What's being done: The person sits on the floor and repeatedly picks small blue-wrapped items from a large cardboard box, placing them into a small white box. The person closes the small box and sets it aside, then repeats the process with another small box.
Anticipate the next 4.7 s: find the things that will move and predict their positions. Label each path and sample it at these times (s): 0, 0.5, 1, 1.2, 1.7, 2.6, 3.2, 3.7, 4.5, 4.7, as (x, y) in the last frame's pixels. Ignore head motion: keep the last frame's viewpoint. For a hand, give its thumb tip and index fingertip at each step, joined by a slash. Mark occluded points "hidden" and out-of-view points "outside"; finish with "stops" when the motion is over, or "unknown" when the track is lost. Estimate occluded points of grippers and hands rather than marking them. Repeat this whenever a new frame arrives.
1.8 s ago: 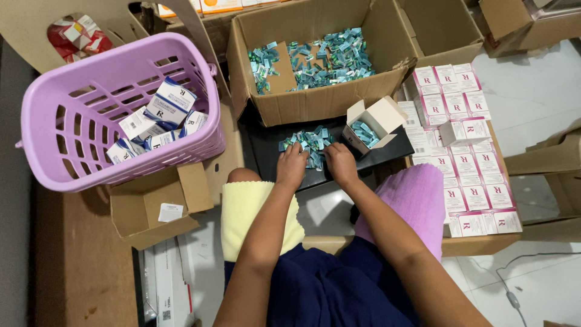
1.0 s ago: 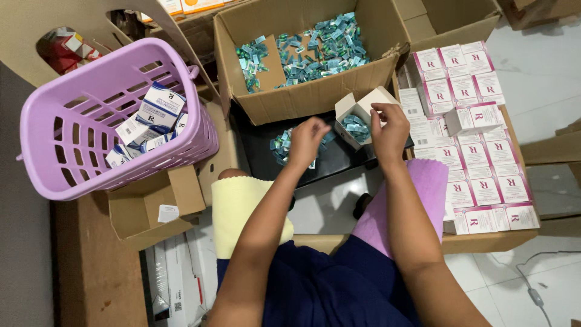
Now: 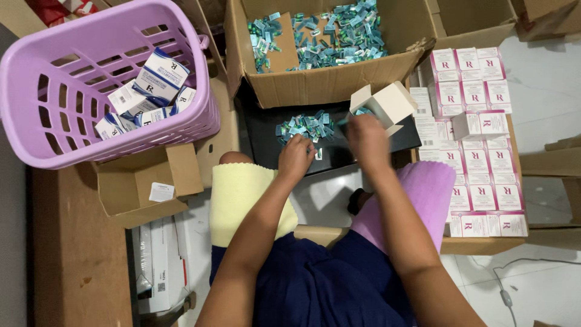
small blue-wrapped packet: (309, 147) (357, 110) hidden hidden hidden hidden hidden hidden hidden hidden
left hand: (315, 152)/(310, 150) (359, 116)/(358, 109) (309, 154)/(309, 145) (308, 153)/(309, 142) (327, 132)/(324, 129) (296, 150)/(300, 145) (333, 132)/(331, 121) (330, 121)/(326, 112) (294, 158)/(289, 152) (293, 155)/(288, 152)
right hand: (353, 127)/(354, 125) (374, 116)/(375, 109) (320, 152)/(317, 145) (348, 128)/(347, 122) (385, 108)/(386, 101) (336, 130)/(335, 126) (380, 114)/(382, 109) (381, 112)/(384, 108) (308, 150)/(308, 147) (336, 128)/(335, 124)

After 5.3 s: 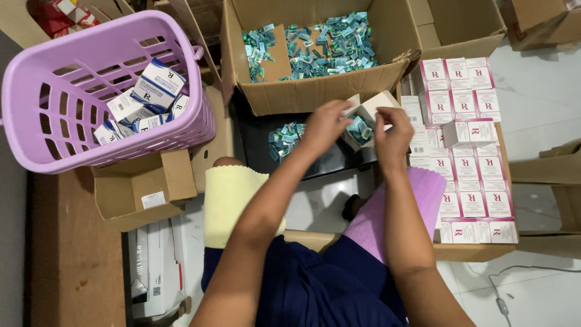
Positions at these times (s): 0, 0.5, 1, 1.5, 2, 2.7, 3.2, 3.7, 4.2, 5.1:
left hand: (351, 122)/(350, 105) (282, 164)/(277, 155) (290, 157)/(291, 151) (331, 129)/(332, 121) (314, 146)/(315, 144) (302, 131)/(299, 130) (321, 139)/(322, 131) (306, 160)/(304, 157) (354, 130)/(357, 118) (270, 154)/(270, 150)
right hand: (379, 114)/(379, 110) (293, 162)/(294, 156) (371, 123)/(373, 119) (364, 126)/(364, 118) (325, 145)/(322, 142) (368, 126)/(371, 121) (348, 131)/(347, 126) (328, 135)/(326, 132) (376, 117)/(380, 109) (291, 164)/(289, 160)

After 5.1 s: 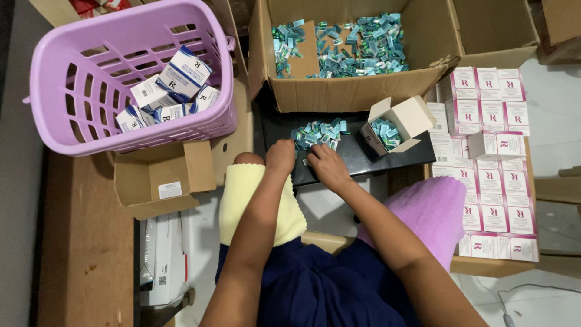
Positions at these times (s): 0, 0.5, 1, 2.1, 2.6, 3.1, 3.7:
small blue-wrapped packet: hidden (300, 129) (367, 131) hidden hidden hidden hidden
left hand: (290, 152)/(290, 148) (301, 132)/(298, 126) (369, 138)/(371, 120) (313, 130)/(312, 129) (360, 128)/(366, 109) (316, 153)/(315, 148) (358, 135)/(355, 131)
right hand: (313, 164)/(311, 160) (341, 146)/(340, 140) (404, 124)/(405, 117) (382, 128)/(385, 123) (394, 125)/(395, 118) (329, 153)/(328, 151) (403, 124)/(406, 117)

